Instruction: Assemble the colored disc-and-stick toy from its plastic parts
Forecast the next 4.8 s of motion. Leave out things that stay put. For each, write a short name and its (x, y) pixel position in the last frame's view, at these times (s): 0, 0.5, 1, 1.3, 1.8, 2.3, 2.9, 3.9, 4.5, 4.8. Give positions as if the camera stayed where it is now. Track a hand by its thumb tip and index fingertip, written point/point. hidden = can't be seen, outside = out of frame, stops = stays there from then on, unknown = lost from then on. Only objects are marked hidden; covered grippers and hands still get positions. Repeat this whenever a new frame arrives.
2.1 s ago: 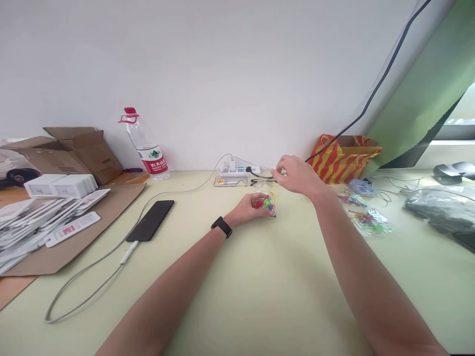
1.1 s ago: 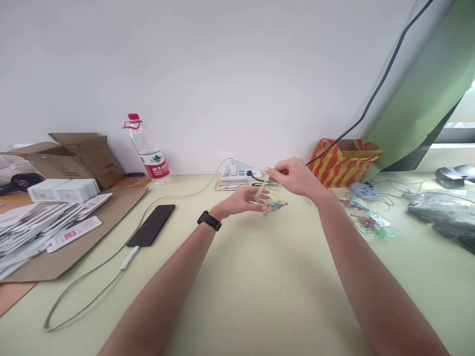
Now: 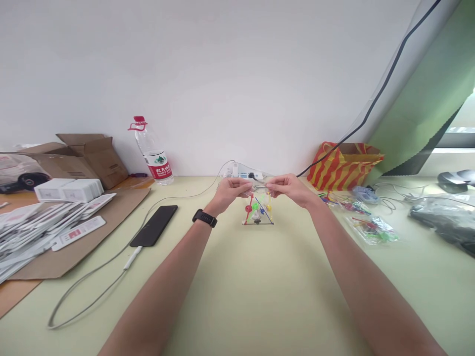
left hand: (253, 185)/(253, 186) (249, 187)/(251, 183) (249, 181)/(250, 181) (252, 185)/(252, 180) (256, 187)/(256, 186) (253, 184)/(251, 186) (251, 184)/(248, 185) (247, 184)/(240, 186) (252, 179)/(243, 182) (248, 176)/(238, 179)
right hand: (267, 188)/(265, 190) (269, 187)/(267, 184) (271, 180)/(269, 180) (270, 183)/(268, 178) (260, 186)/(260, 190) (268, 181)/(268, 185) (265, 182)/(267, 187) (270, 180)/(271, 184) (271, 181)/(267, 184) (266, 184)/(266, 188)

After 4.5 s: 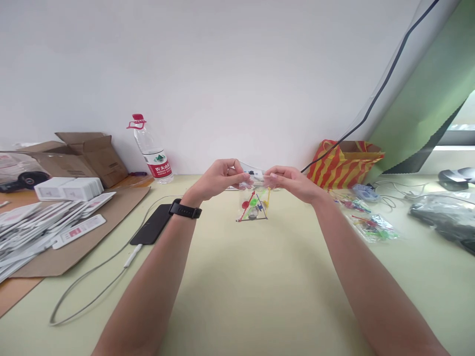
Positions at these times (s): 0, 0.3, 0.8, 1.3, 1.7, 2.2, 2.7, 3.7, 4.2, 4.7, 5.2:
clear bag of colored toy parts: (254, 202) (252, 199) (256, 196) (254, 197) (254, 197) (252, 194) (256, 190) (253, 197) (252, 197) (250, 200) (252, 195)
left hand: (252, 177)/(242, 180) (247, 174)/(238, 177) (256, 173)/(256, 178) (251, 175)/(251, 175) (248, 176)/(249, 173) (248, 174)/(249, 175) (252, 173)/(250, 171) (249, 179)/(247, 182) (249, 180)/(246, 180) (255, 183)/(252, 186) (245, 179)/(244, 176)
right hand: (271, 179)/(267, 182) (265, 182)/(266, 186) (265, 177)/(263, 180) (266, 177)/(263, 174) (267, 179)/(264, 174) (272, 176)/(266, 175) (269, 175)/(265, 169) (266, 177)/(270, 185) (262, 179)/(263, 183) (259, 183)/(260, 184) (263, 175)/(262, 173)

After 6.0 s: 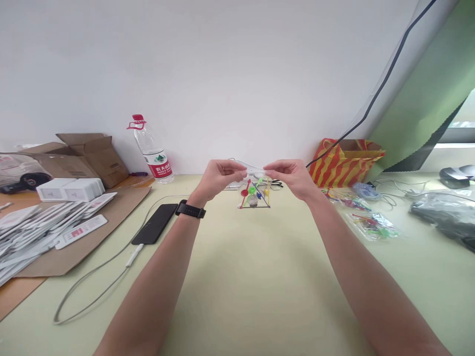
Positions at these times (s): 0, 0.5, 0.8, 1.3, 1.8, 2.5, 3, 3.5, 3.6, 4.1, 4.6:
clear bag of colored toy parts: (255, 192) (254, 193) (251, 193) (249, 194) (253, 188) (254, 189) (256, 192) (257, 190) (257, 190) (256, 182) (254, 196)
left hand: (247, 176)/(248, 171) (255, 179)/(255, 181) (247, 175)/(246, 177) (248, 176)/(246, 178) (246, 177)/(244, 177) (246, 172)/(244, 173) (255, 178)/(254, 180) (251, 174)/(247, 177) (250, 173)/(247, 176) (246, 171)/(247, 169) (261, 185)/(259, 184)
right hand: (267, 175)/(264, 169) (254, 180)/(255, 182) (266, 173)/(267, 178) (264, 177)/(263, 179) (264, 174)/(264, 174) (270, 171)/(268, 170) (260, 179)/(259, 180) (266, 173)/(267, 176) (267, 173)/(267, 175) (271, 169)/(268, 168) (261, 183)/(261, 186)

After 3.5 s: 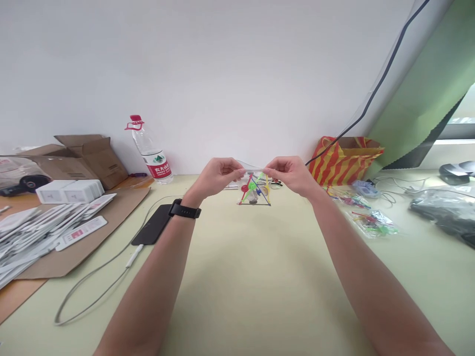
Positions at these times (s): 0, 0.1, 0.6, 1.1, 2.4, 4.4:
clear bag of colored toy parts: (255, 189) (255, 189) (253, 181) (251, 195) (326, 220) (339, 222)
left hand: (248, 173)/(245, 176) (248, 173)/(245, 176) (244, 170)/(245, 169) (259, 184)/(257, 183) (260, 191)/(261, 185) (257, 160)/(262, 200)
right hand: (264, 172)/(265, 175) (265, 172)/(265, 174) (269, 168)/(266, 167) (259, 182)/(259, 185) (294, 205)/(292, 203) (264, 159)/(267, 216)

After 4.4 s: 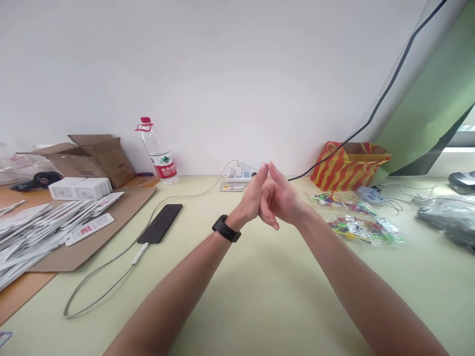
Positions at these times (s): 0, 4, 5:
clear plastic zip bag: (329, 200) (329, 199) (278, 200)
bunch of colored discs and sticks: (327, 199) (327, 199) (278, 207)
left hand: (264, 164)/(268, 203) (250, 192)/(249, 198) (238, 205)/(249, 193)
right hand: (272, 163)/(273, 219) (330, 181)/(329, 191) (284, 193)/(278, 184)

